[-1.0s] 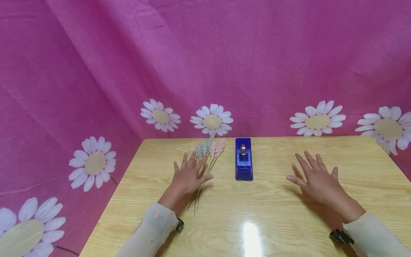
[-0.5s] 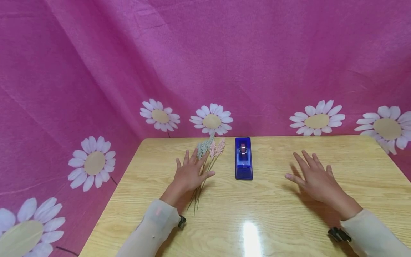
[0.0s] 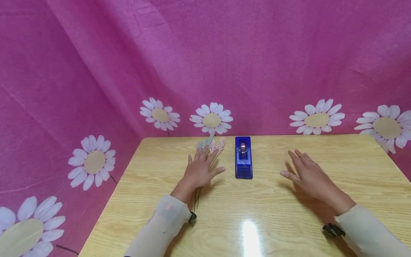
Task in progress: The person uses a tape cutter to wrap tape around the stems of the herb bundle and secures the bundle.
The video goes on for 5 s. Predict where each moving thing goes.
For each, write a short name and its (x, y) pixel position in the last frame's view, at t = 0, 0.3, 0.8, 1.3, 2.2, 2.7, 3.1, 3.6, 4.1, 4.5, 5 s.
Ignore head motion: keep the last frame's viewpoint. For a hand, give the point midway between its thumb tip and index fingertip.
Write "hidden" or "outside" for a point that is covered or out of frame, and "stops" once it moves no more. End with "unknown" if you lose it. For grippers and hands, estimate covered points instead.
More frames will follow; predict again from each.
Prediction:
left hand: (223, 156) (229, 155) (235, 151) (239, 149) stops
right hand: (283, 160) (277, 159) (265, 157) (254, 155) (247, 158) (244, 160) (244, 160) (244, 160) (243, 156) (245, 157) (245, 161)

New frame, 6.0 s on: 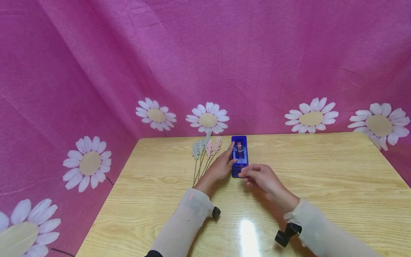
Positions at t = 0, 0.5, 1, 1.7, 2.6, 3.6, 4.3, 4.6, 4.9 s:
right hand: (242, 169) (242, 173) (242, 180) stops

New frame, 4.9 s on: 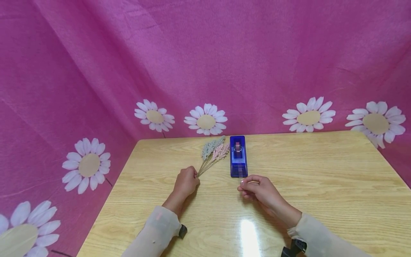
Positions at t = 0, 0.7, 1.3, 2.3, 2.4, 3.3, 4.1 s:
bundle of pink and pale green herb sprigs: (207, 163) (201, 156) (198, 166) (232, 179) (239, 178) (256, 171) (259, 172)
left hand: (199, 177) (197, 170) (185, 174) (216, 177) (220, 176) (238, 172) (241, 173)
right hand: (242, 182) (242, 175) (245, 163) (240, 156) (239, 158) (241, 171) (244, 174)

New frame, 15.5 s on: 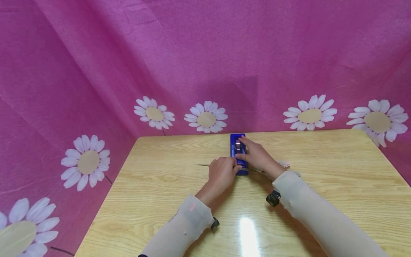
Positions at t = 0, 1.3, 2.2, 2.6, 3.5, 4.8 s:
bundle of pink and pale green herb sprigs: (256, 170) (254, 174) (254, 175) (254, 177) (236, 181) (193, 180)
left hand: (240, 167) (238, 168) (242, 169) (241, 172) (225, 179) (184, 183)

